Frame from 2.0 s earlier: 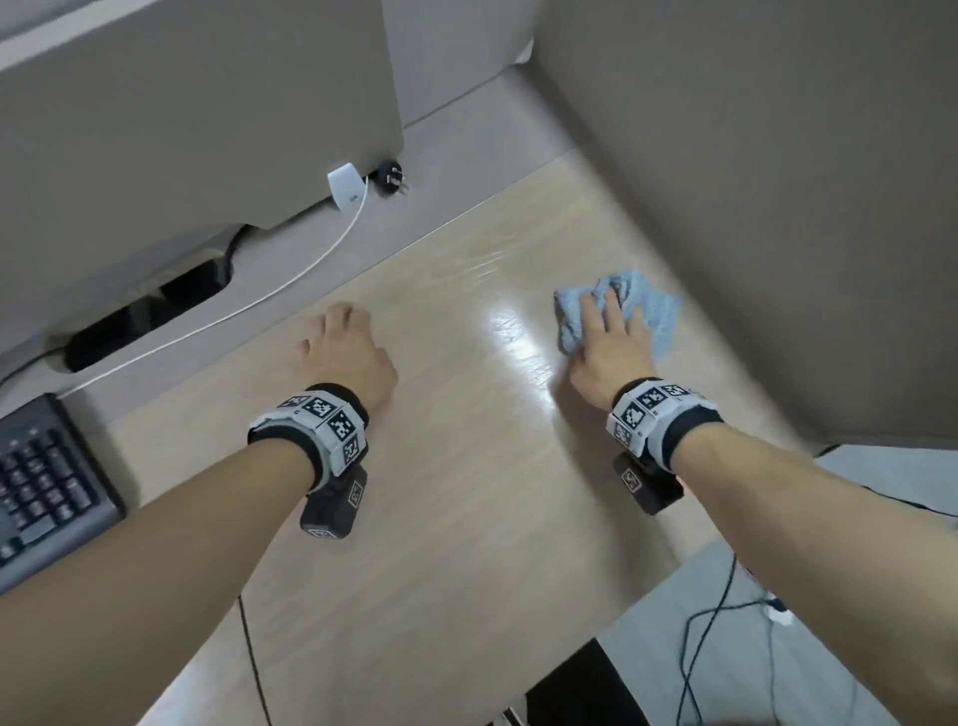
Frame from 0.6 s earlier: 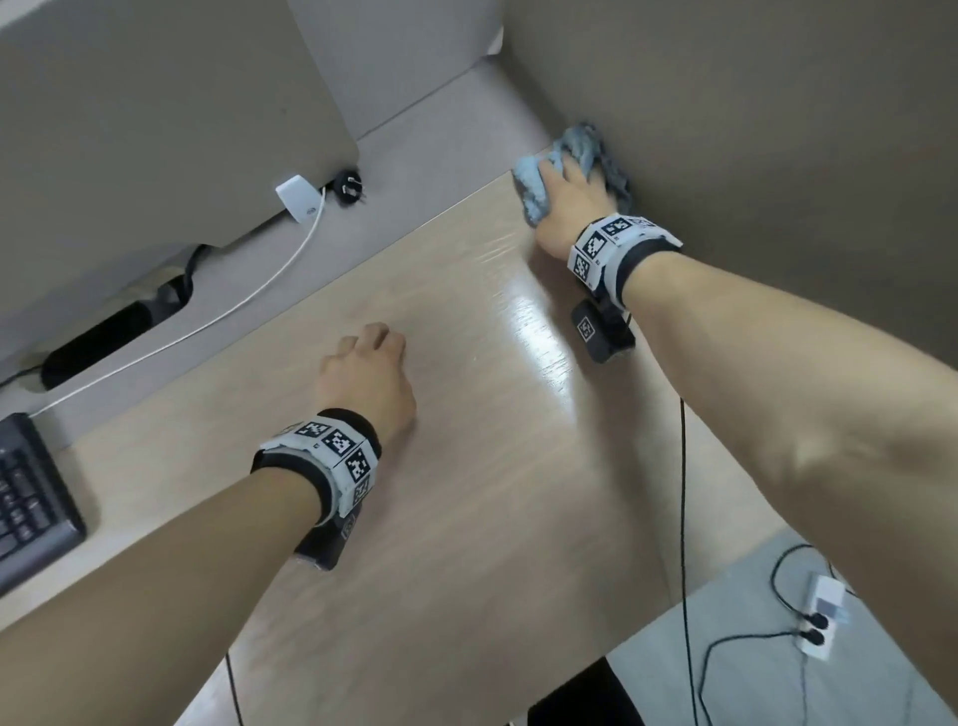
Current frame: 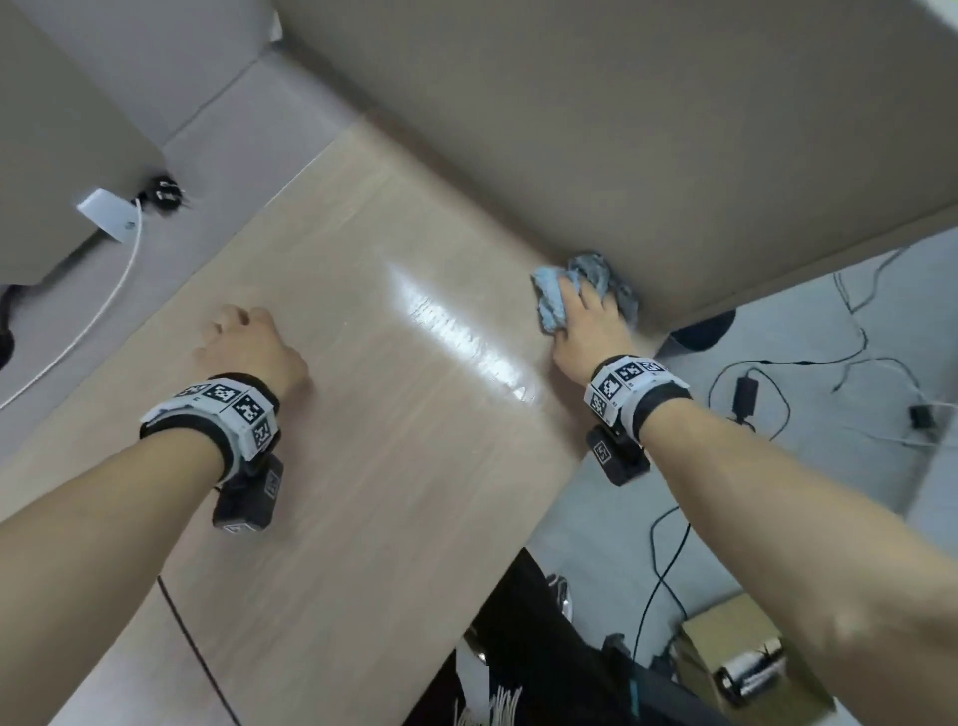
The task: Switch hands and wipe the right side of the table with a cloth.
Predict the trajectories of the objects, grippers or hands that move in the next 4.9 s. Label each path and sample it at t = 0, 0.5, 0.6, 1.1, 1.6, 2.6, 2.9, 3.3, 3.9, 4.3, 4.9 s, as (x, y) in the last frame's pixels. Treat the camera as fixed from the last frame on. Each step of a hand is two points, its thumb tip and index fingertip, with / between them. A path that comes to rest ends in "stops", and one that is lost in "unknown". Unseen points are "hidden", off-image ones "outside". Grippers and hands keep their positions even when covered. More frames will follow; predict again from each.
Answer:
light blue cloth: (584, 292) (621, 352) (629, 337) (573, 330) (506, 256) (301, 92) (261, 189) (304, 185) (267, 339) (343, 398) (247, 583)
left hand: (282, 353)/(265, 337) (380, 368)/(372, 336) (379, 369)/(371, 338) (376, 369)/(372, 339) (254, 364)/(234, 333) (104, 401)/(87, 384) (101, 401)/(88, 383) (96, 417)/(95, 394) outside outside outside
right hand: (565, 336)/(568, 280) (585, 382)/(610, 337) (589, 354)/(622, 316) (538, 381)/(542, 317) (507, 295)/(490, 265) (305, 142)/(290, 99) (280, 246)/(222, 200) (305, 240)/(276, 190) (242, 408)/(232, 346) (332, 455)/(310, 396) (226, 672)/(200, 600)

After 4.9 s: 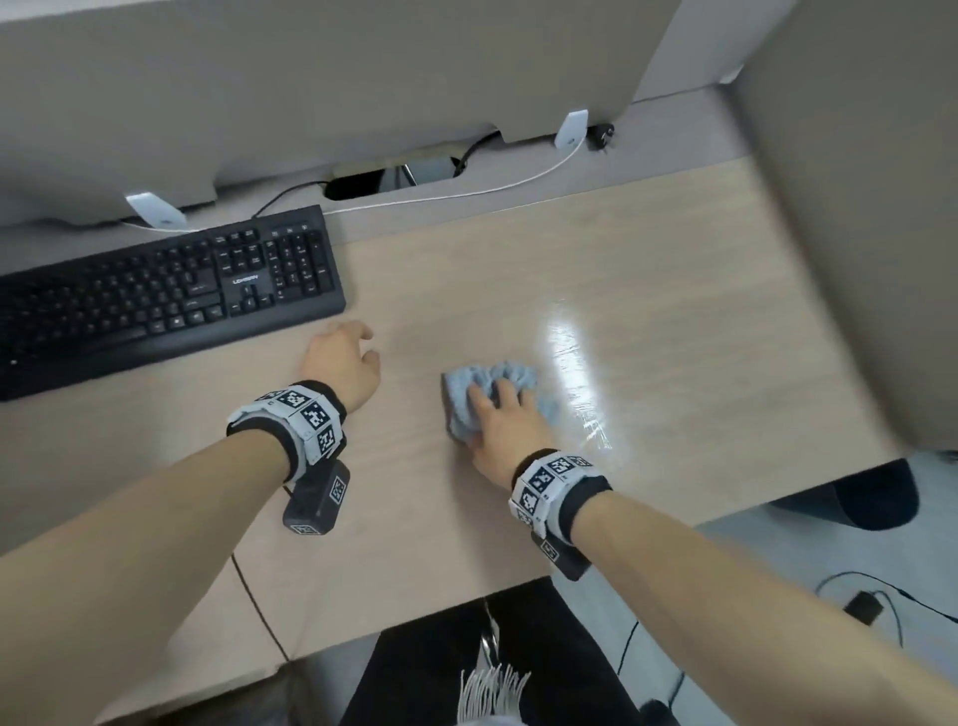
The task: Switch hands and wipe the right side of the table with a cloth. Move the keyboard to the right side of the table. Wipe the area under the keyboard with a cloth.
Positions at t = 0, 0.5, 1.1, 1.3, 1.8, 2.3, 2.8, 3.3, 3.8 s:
light blue cloth: (497, 400) (402, 451) (402, 451) (402, 451) (402, 451) (402, 451) (402, 451) (402, 451) (398, 444)
black keyboard: (162, 301) (162, 301) (237, 305) (243, 308) (328, 305) (522, 264) (569, 255) (606, 237) (652, 219)
left hand: (372, 349)/(369, 334) (97, 443)/(97, 434) outside outside (94, 297)/(86, 326) (432, 215)/(405, 241) (521, 203)/(505, 231) (474, 240)/(465, 247) (247, 375)/(252, 377)
right hand: (471, 440)/(478, 385) (329, 351)/(353, 342) (278, 244)/(322, 248) (284, 241)/(315, 245) (391, 209)/(417, 235) (678, 151)/(685, 184) (735, 150)/(755, 162) (649, 165)/(660, 154) (382, 444)/(382, 411)

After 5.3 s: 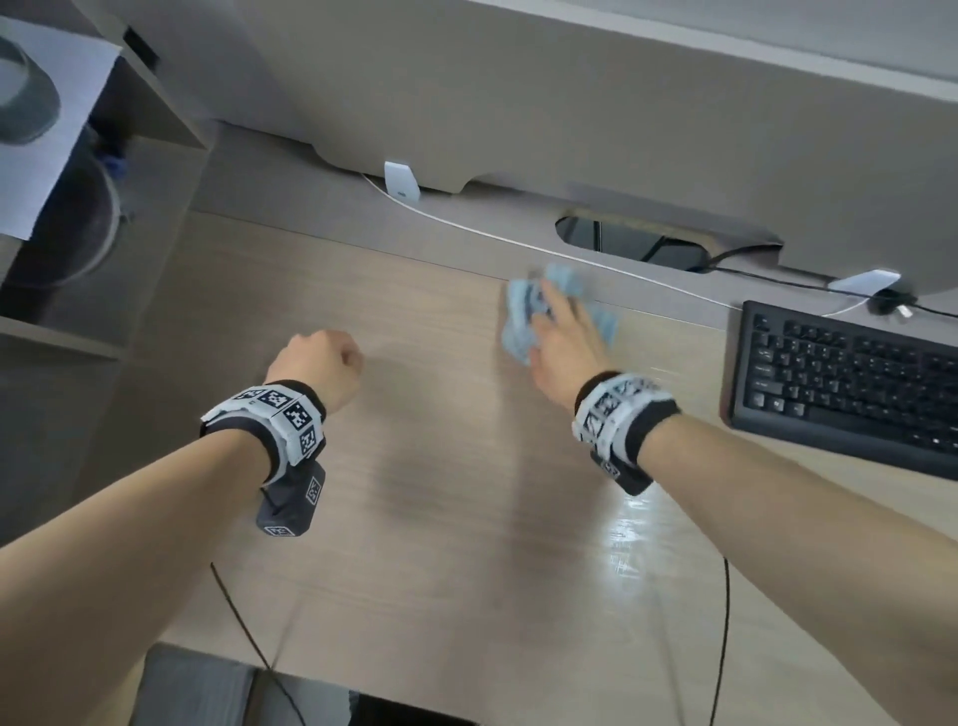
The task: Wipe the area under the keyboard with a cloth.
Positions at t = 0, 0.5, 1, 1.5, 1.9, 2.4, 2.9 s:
light blue cloth: (554, 314) (468, 274) (380, 232) (319, 213) (297, 293) (409, 331) (160, 462)
left hand: (347, 363)/(360, 370) (239, 336)/(237, 330) (182, 339)/(178, 316) (173, 342)/(171, 315) (171, 349)/(170, 325) (191, 357)/(202, 346) (37, 603)/(66, 578)
right hand: (540, 356)/(533, 322) (429, 322)/(418, 259) (345, 278)/(325, 218) (306, 249)/(268, 202) (299, 332)/(242, 290) (389, 346)/(393, 314) (128, 509)/(133, 467)

